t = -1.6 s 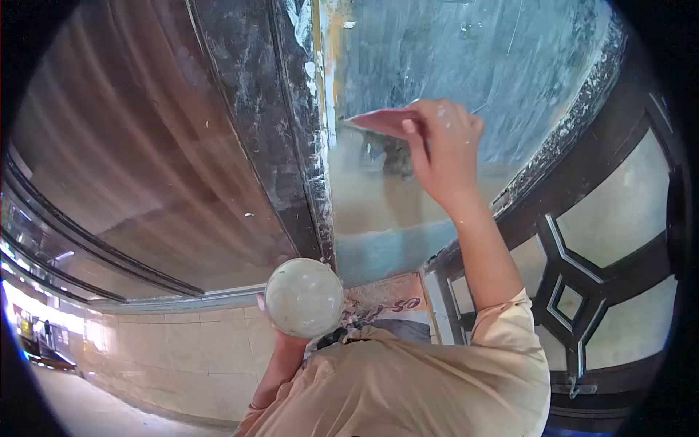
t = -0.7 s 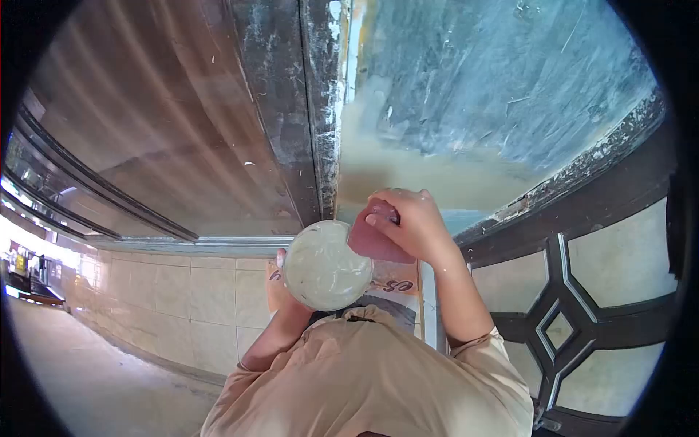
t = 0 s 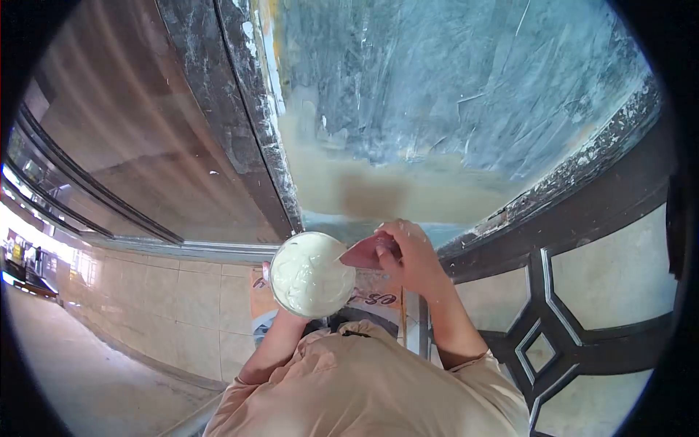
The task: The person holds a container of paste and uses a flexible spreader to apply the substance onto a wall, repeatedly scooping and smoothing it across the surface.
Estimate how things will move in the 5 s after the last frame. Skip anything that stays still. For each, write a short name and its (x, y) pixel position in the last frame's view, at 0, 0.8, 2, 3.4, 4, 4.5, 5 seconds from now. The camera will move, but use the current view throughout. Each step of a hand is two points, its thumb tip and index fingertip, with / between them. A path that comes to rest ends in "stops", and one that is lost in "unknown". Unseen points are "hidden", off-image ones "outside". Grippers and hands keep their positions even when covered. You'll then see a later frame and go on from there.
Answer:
round container of off-white paste: (312, 274) (299, 272) hidden (309, 285) (293, 285) (275, 274) (263, 265)
pink flexible spreader: (369, 252) (402, 155) (421, 151) (386, 135) (343, 184) (346, 148) (391, 113)
left hand: (260, 264)/(308, 242) (248, 258)/(307, 236) unknown
right hand: (378, 252)/(379, 234) (416, 163)/(419, 151) (432, 162)/(434, 151) (404, 157)/(391, 146) (366, 181)/(356, 170) (363, 161)/(354, 152) (397, 131)/(394, 113)

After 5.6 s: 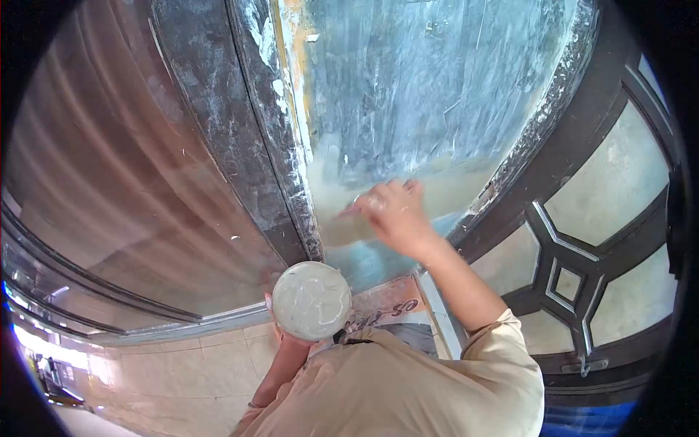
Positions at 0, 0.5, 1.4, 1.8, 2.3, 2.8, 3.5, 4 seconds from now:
round container of off-white paste: (311, 300) (306, 290) (317, 298) (327, 294) (327, 289) stops
pink flexible spreader: (355, 209) (337, 267) (352, 263) (374, 199) (367, 188) (366, 165) (364, 159) (375, 178)
left hand: (262, 292)/(313, 267) (256, 281)/(299, 260) (270, 286)/(319, 269) (279, 285)/(325, 265) (278, 289)/(323, 260) (280, 291)/(326, 260) unknown
right hand: (377, 204)/(366, 194) (334, 260)/(336, 237) (361, 264)/(362, 248) (388, 201)/(390, 190) (384, 191)/(382, 179) (379, 171)/(372, 156) (376, 167)/(370, 152) (389, 178)/(388, 167)

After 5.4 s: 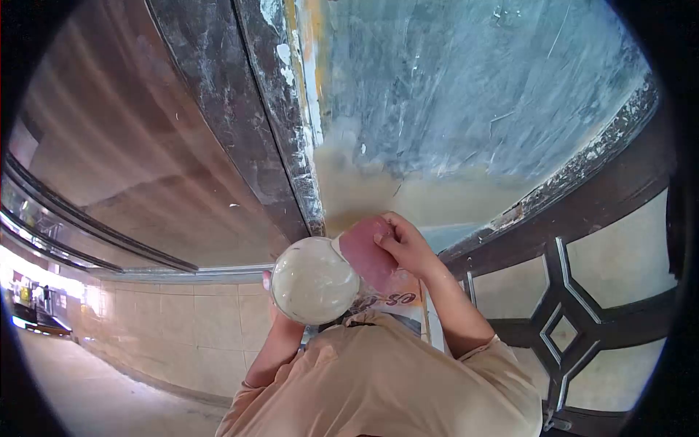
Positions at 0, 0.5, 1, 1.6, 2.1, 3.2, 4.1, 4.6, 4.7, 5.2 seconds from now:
round container of off-white paste: (316, 280) (309, 294) (306, 286) (299, 282) (308, 285) (326, 283) (325, 283) (311, 288) (308, 289) (302, 290)
pink flexible spreader: (368, 251) (370, 225) (351, 268) (366, 258) (439, 178) (391, 216) (392, 192) (384, 163) (384, 161) (359, 198)
left hand: (264, 271)/(298, 252) (253, 278)/(315, 257) (251, 278)/(290, 256) (246, 273)/(296, 246) (252, 276)/(316, 250) (277, 272)/(331, 246) (269, 274)/(331, 248) (259, 278)/(310, 251) (256, 280)/(308, 253) (250, 279)/(304, 252)
right hand: (375, 236)/(370, 223) (379, 217)/(381, 201) (355, 257)/(355, 236) (379, 255)/(381, 243) (447, 185)/(449, 176) (408, 212)/(399, 204) (406, 201)/(400, 192) (401, 177)/(396, 166) (406, 171)/(399, 158) (380, 192)/(372, 188)

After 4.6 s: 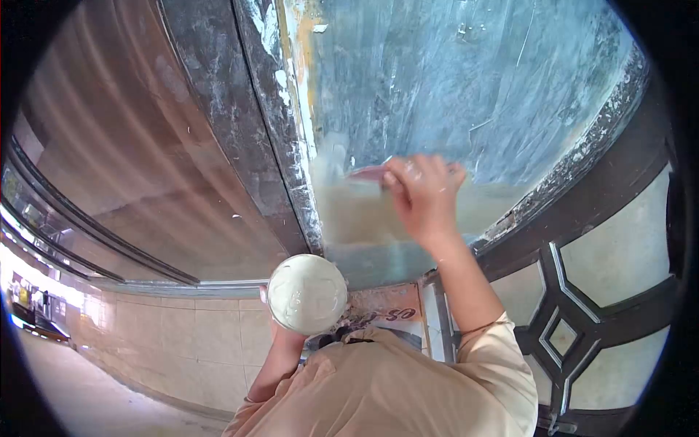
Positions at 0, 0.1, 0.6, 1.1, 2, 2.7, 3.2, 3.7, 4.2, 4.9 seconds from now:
round container of off-white paste: (308, 294) (305, 295) (300, 295) (293, 297) (289, 300) (290, 298) (291, 297) (292, 295) (313, 287) (341, 285)
pink flexible spreader: (372, 174) (371, 171) (350, 205) (338, 217) (367, 137) (360, 169) (373, 176) (401, 186) (355, 263) (389, 259)
left hand: (259, 284)/(307, 260) (256, 285)/(306, 261) (250, 284)/(302, 260) (240, 288)/(296, 263) (238, 289)/(293, 267) unknown
right hand: (388, 186)/(382, 176) (391, 179)/(384, 167) (368, 200)/(361, 196) (357, 215)/(343, 204) (380, 150)/(380, 137) (379, 182)/(376, 174) (382, 192)/(382, 184) (411, 190)/(413, 183) (365, 245)/(361, 226) (396, 244)/(387, 231)

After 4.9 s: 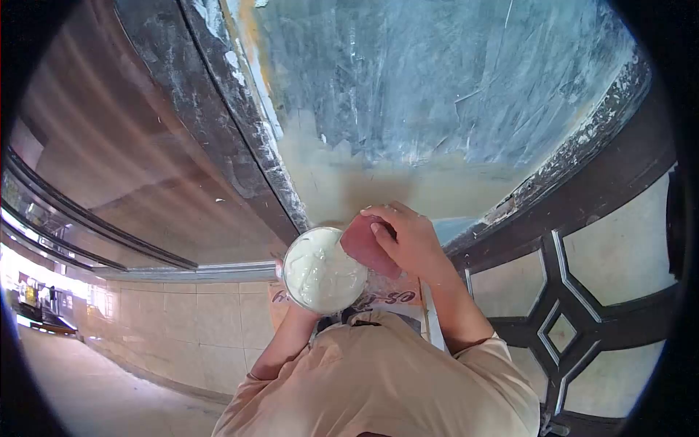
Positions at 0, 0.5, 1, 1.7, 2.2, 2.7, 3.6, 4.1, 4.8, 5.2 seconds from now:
round container of off-white paste: (324, 270) (342, 264) (338, 269) (312, 267) (306, 266) (306, 265) (315, 262) (318, 263) (322, 266) (303, 274)
pink flexible spreader: (369, 244) (402, 223) (420, 154) (413, 146) (381, 178) (414, 163) (463, 153) (449, 166) (378, 221) (361, 205)
left hand: (272, 259)/(318, 238) (288, 260)/(337, 232) (288, 264)/(333, 235) (259, 257)/(311, 232) (253, 256)/(307, 232) (251, 256)/(304, 231) (265, 250)/(313, 227) (264, 251)/(317, 226) (269, 256)/(315, 235) (254, 266)/(301, 241)
right hand: (376, 227)/(367, 213) (415, 223)/(408, 206) (432, 161)/(429, 152) (424, 160)/(425, 148) (409, 175)/(407, 164) (427, 171)/(422, 165) (471, 164)/(472, 156) (462, 180)/(456, 164) (394, 221)/(384, 212) (377, 203)/(368, 197)

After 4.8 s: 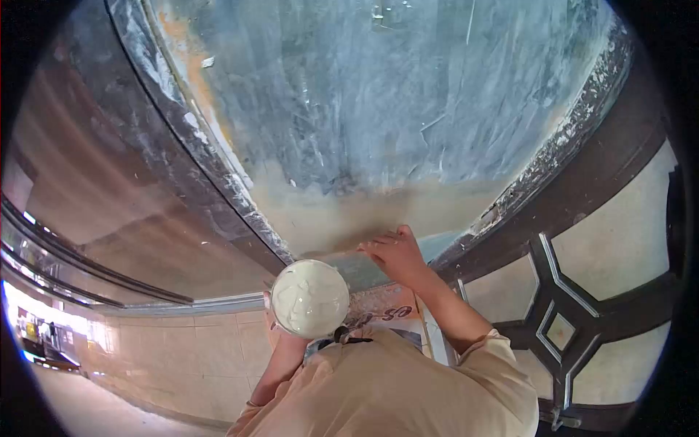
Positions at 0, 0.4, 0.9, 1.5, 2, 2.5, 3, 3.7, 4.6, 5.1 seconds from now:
round container of off-white paste: (310, 298) (291, 309) (279, 314) (262, 314) (253, 313) (259, 300) (265, 297) (261, 299) (267, 304) (269, 306)
pink flexible spreader: (359, 250) (339, 241) (300, 249) (306, 186) (296, 147) (288, 300) (300, 295) (378, 251) (371, 234) (377, 216)
left hand: (258, 293)/(300, 269) (244, 305)/(287, 278) (230, 312)/(271, 284) (215, 307)/(262, 283) (208, 303)/(253, 280) (215, 292)/(248, 272) (223, 285)/(259, 267) (221, 287)/(269, 269) (225, 289)/(273, 273) (228, 289)/(280, 275)
right hand: (375, 249)/(365, 242) (354, 237)/(344, 233) (324, 243)/(318, 237) (327, 194)/(319, 183) (307, 171)/(311, 153) (297, 281)/(293, 273) (314, 288)/(319, 276) (388, 256)/(388, 251) (386, 235)/(377, 240) (394, 221)/(386, 226)

